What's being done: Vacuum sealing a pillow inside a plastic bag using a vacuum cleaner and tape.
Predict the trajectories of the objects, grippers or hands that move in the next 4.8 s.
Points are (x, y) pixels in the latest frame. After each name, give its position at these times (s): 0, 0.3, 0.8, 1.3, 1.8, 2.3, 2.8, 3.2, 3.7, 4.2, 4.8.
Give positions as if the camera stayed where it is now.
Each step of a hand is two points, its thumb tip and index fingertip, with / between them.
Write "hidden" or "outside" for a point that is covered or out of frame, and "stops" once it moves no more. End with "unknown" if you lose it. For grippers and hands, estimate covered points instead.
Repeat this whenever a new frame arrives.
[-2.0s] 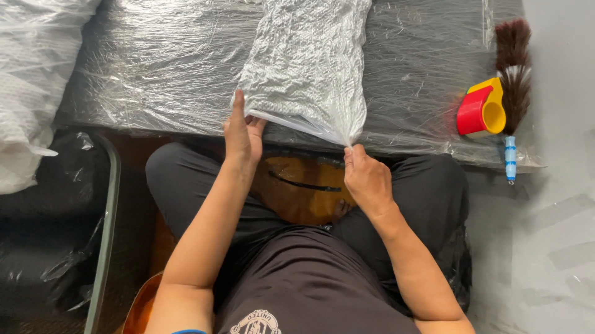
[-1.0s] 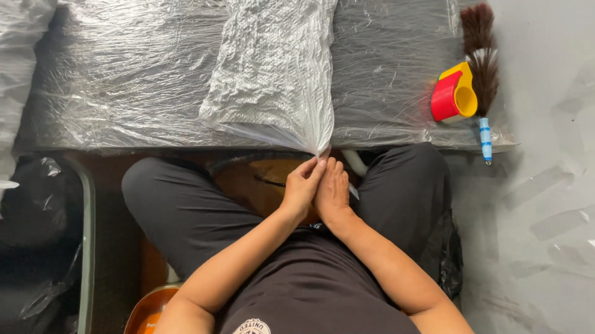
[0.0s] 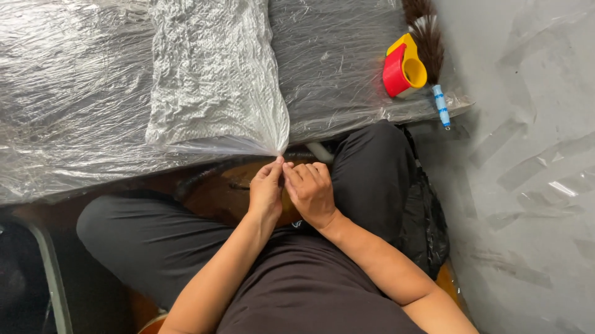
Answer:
white pillow in clear plastic bag: (214, 70) (214, 70) (215, 69) (216, 70) (216, 76) (216, 81) (214, 83) (219, 78) (211, 82) (217, 79) (217, 80)
red and yellow tape dispenser: (403, 68) (403, 68) (403, 68) (409, 54) (381, 132) (333, 164) (322, 166) stops
left hand: (281, 158)/(284, 162) (289, 160)/(285, 159) (282, 162)/(283, 161) (283, 164)/(290, 166) (285, 164)/(297, 168) (280, 163)/(289, 163) (273, 163)/(283, 166) (280, 166)/(291, 168) (273, 165)/(282, 169) (280, 161)/(291, 165) (280, 162)/(288, 163)
right hand: (285, 172)/(283, 165) (288, 181)/(284, 176) (370, 103)/(380, 88) (397, 68)/(411, 68) (421, 122)/(390, 133) (355, 171)/(346, 163) (337, 171)/(336, 165) stops

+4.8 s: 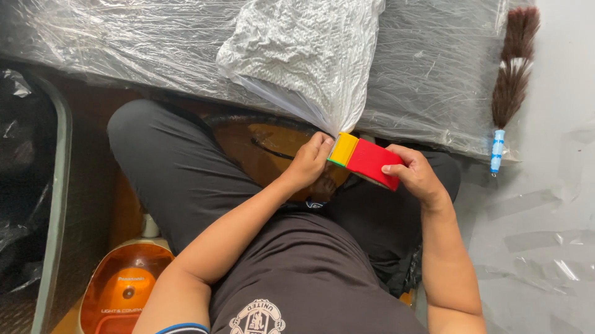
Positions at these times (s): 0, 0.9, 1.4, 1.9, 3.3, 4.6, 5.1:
white pillow in clear plastic bag: (310, 30) (318, 19) (310, 27) (302, 35) (302, 40) (308, 29) (303, 33)
red and yellow tape dispenser: (365, 161) (368, 161) (366, 161) (373, 166) (365, 174) (469, 93) (471, 87)
right hand: (383, 169)/(381, 165) (382, 168)/(380, 165) (380, 168)/(381, 167) (385, 172)/(389, 174) (368, 175)/(380, 181) (461, 104)/(474, 104) (371, 141)/(377, 124)

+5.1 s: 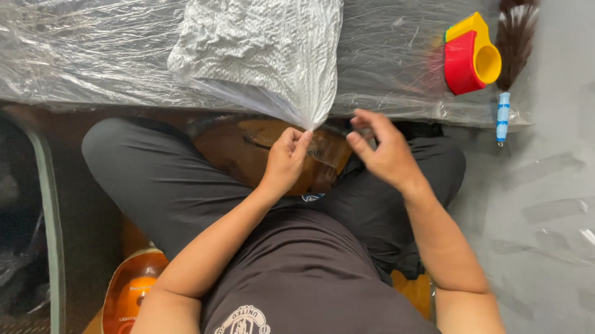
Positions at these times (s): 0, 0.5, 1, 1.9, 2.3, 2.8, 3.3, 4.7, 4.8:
white pillow in clear plastic bag: (263, 23) (258, 19) (258, 15) (251, 14) (242, 5) outside outside (263, 31) (263, 30)
strip of clear tape: (326, 148) (317, 150) (313, 148) (274, 132) (284, 142) (292, 145) (310, 152) (315, 151) (316, 151)
left hand: (307, 135)/(307, 147) (305, 146)/(301, 144) (298, 146)/(301, 152) (281, 146)/(286, 143) (283, 147)/(287, 143) (288, 150)/(292, 145) (298, 150)/(304, 148) (308, 145)/(304, 153) (307, 144)/(305, 152)
right hand: (354, 131)/(359, 110) (329, 149)/(324, 145) (317, 142)/(314, 138) (260, 119)/(260, 118) (286, 134)/(317, 128) (297, 140)/(306, 144) (318, 149)/(315, 153) (325, 155)/(326, 138) (324, 156)/(323, 142)

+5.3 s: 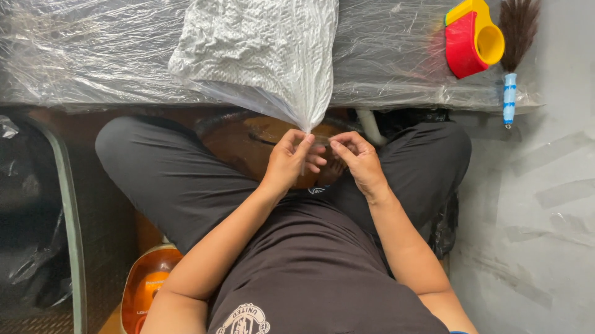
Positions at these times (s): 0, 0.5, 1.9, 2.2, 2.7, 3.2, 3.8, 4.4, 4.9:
white pillow in clear plastic bag: (260, 25) (260, 26) (252, 26) (253, 26) (254, 24) (255, 24) (249, 15) (245, 8) outside
strip of clear tape: (321, 143) (321, 145) (318, 145) (317, 144) (315, 142) (308, 138) (300, 139) (301, 137) (303, 134)
left hand: (309, 135)/(311, 140) (310, 137)/(309, 141) (307, 138)/(308, 140) (307, 138)/(308, 141) (308, 137)/(308, 140) (302, 142)/(302, 138) (295, 139)/(293, 140) (297, 140)/(297, 140) (298, 139)/(302, 134)
right hand: (333, 144)/(333, 141) (332, 144)/(331, 143) (325, 145)/(322, 141) (324, 144)/(325, 144) (328, 139)/(326, 140) (314, 134)/(317, 126) (288, 119)/(288, 118) (289, 138)/(316, 141) (308, 137)/(311, 144)

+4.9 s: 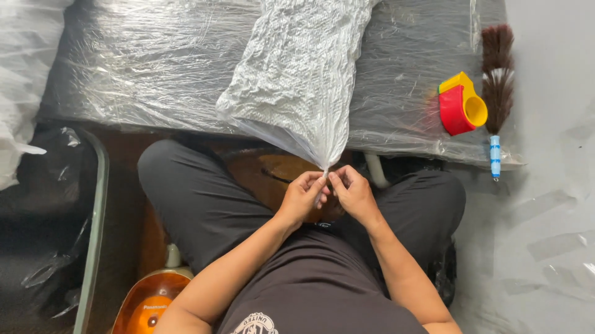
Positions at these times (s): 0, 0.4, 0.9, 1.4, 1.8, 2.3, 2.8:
white pillow in clear plastic bag: (299, 65) (303, 60) (311, 55) (318, 61) (310, 56) (303, 78) (302, 74)
right hand: (331, 176)/(333, 183) (334, 180)/(334, 187) (347, 179)/(351, 172) (334, 179)/(339, 169) (326, 177)/(334, 178) (332, 175)/(342, 174) (336, 173)/(343, 160)

